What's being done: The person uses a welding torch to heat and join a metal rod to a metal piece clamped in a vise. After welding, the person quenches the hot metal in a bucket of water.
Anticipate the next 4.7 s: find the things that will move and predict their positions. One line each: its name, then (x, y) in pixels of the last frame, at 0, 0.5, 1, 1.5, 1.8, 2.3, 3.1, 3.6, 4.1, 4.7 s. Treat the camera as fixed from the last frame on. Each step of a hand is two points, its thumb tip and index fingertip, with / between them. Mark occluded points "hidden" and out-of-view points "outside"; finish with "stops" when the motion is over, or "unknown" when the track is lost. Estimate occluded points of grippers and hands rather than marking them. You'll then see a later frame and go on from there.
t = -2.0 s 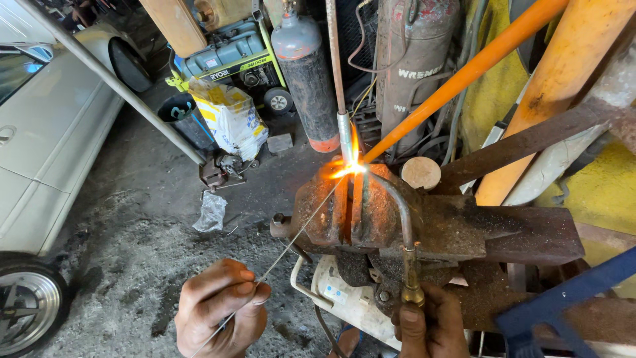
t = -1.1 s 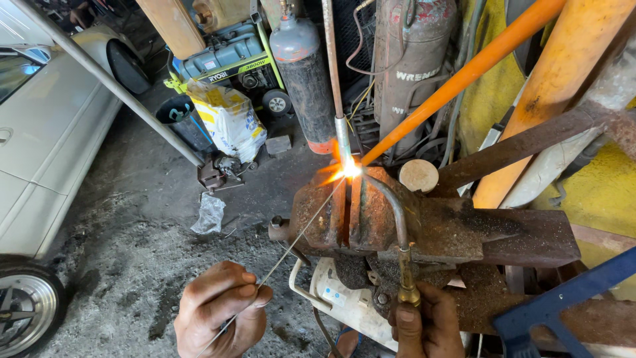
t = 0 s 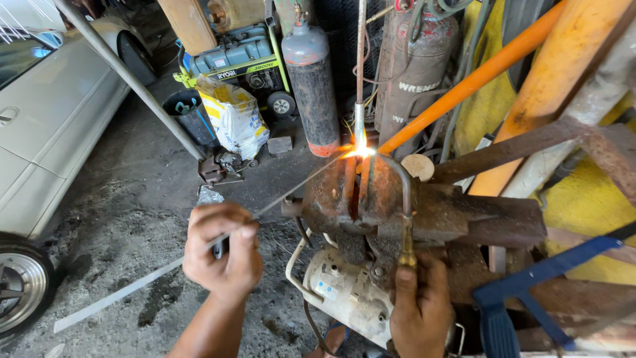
gas welding torch with curved neck: (407, 239) (407, 236) (399, 231) (395, 228) (393, 231) (413, 263) (398, 267) (393, 259) (391, 256) (400, 268)
thin metal filler rod: (229, 233) (203, 205) (201, 203) (202, 199) (202, 197) (208, 183) (217, 160) (221, 159) stops
left hand: (250, 222)/(241, 222) (243, 193)/(234, 196) (241, 190)/(233, 192) (241, 185)/(231, 188) (241, 184)/(231, 188) (222, 179)/(218, 181) (230, 162)/(231, 159) (235, 161)/(233, 159) (233, 161)/(231, 158) (237, 157)/(234, 156)
right hand: (405, 269)/(408, 261) (405, 262)/(408, 255) (394, 256)/(397, 247) (391, 254)/(394, 244) (390, 256)/(394, 245) (400, 293)/(406, 283) (377, 291)/(391, 285) (373, 283)/(388, 277) (370, 280)/(385, 276) (381, 292)/(395, 286)

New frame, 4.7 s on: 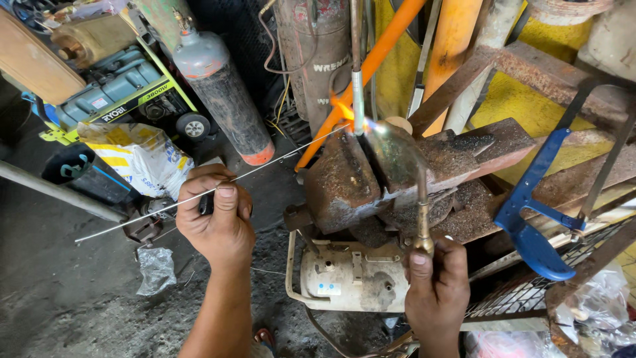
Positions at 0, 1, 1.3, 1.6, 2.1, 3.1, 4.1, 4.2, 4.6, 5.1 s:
gas welding torch with curved neck: (422, 225) (427, 250) (474, 328) outside outside (146, 306) (160, 271) (161, 273) (171, 279) (180, 282)
thin metal filler rod: (212, 190) (175, 157) (135, 119) (95, 96) (228, 55) (449, 116) (449, 101) (449, 101) (449, 105) (449, 110)
left hand: (228, 184)/(222, 184) (185, 156)/(183, 156) (150, 117)/(155, 120) (109, 96)/(118, 100) (238, 61)/(244, 65) (451, 129)/(446, 135) (447, 114)/(441, 117) (445, 117)/(441, 120) (445, 120)/(440, 124) (453, 116)/(446, 121)
right hand: (417, 253)/(424, 243) (420, 276)/(427, 265) (446, 345)/(456, 334) outside outside (138, 287)/(165, 298) (159, 246)/(180, 265) (160, 248)/(182, 266) (170, 255)/(189, 272) (177, 259)/(197, 276)

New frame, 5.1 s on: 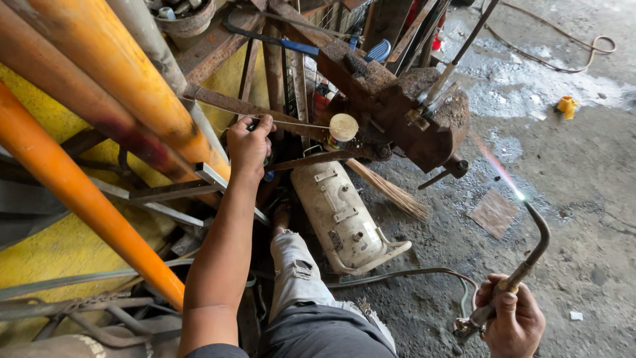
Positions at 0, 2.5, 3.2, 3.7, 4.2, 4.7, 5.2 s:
gas welding torch with curved neck: (517, 275) (406, 350) outside (404, 356) (397, 335) (381, 298) (391, 283)
thin metal filler rod: (258, 119) hidden hidden hidden (542, 84) (518, 25) (520, 11)
right hand: (510, 293)/(494, 280) (357, 354)/(385, 345) outside outside/(386, 349) (354, 333)/(389, 324) (351, 307)/(379, 297) (360, 289)/(391, 283)

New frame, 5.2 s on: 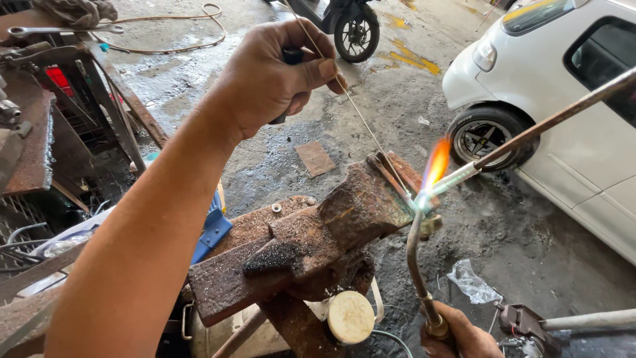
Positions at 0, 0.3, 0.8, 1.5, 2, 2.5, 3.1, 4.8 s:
gas welding torch with curved neck: (428, 308) (423, 312) (429, 312) (432, 306) (432, 306) (436, 308) (435, 303) outside
thin metal filler rod: (326, 62) (333, 65) (335, 68) (335, 74) (339, 76) (335, 74) (333, 75) (385, 74)
left hand: (336, 65)/(331, 61) (343, 70)/(343, 67) (347, 73)/(343, 68) (345, 74)/(340, 74) (348, 75)/(345, 75) (342, 72)/(338, 71) (340, 73)/(339, 71) (378, 53)/(376, 56)
right hand: (429, 347)/(429, 309) (423, 350)/(423, 313) (428, 347)/(430, 313) (430, 341)/(429, 307) (429, 340)/(429, 308) (433, 339)/(432, 309) (431, 336)/(431, 306) outside

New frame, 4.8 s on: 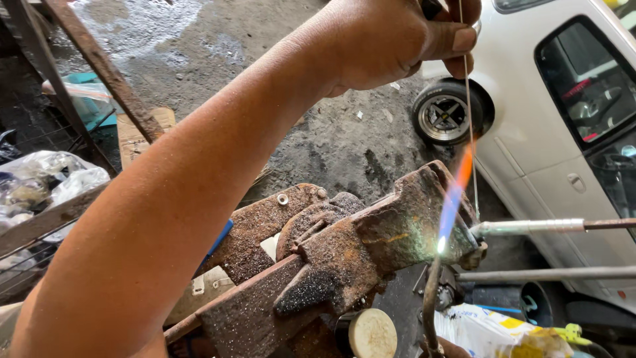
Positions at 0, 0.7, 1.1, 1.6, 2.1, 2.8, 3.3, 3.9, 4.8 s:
gas welding torch with curved neck: (430, 333) (460, 350) (467, 349) (464, 346) (464, 345) (465, 343) (467, 344) (465, 339) (465, 349)
thin metal filler rod: (465, 65) (476, 79) (476, 77) (477, 77) (476, 75) (475, 75) (481, 69) (478, 66) (484, 67)
left hand: (469, 35)/(461, 36) (474, 72)/(468, 66) (484, 68)/(476, 60) (482, 67)/(475, 62) (477, 69)/(471, 63) (483, 65)/(476, 59) (493, 57)/(485, 48) (487, 51)/(478, 46) (492, 47)/(488, 44)
right hand: (447, 340)/(437, 338) (455, 344)/(445, 352) (460, 342)/(451, 346) (466, 338)/(453, 344) outside/(452, 345) outside/(455, 349) (466, 336)/(454, 341) (454, 348)/(448, 354) outside/(453, 344)

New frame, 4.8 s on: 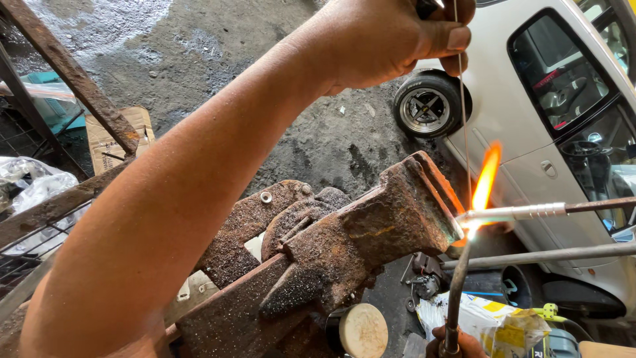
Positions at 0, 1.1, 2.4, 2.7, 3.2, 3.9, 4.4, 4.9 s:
gas welding torch with curved neck: (451, 333) (441, 241) (394, 230) (393, 230) (391, 231) (392, 232) (504, 176) (510, 165)
thin metal filler rod: (459, 55) hidden outside outside outside outside (456, 220) (468, 213)
right hand: (449, 343)/(440, 329) (447, 264)/(423, 251) (412, 240)/(381, 255) (411, 238)/(381, 255) (410, 240)/(379, 257) (414, 240)/(382, 257) (513, 192)/(488, 191) (538, 181)/(518, 184)

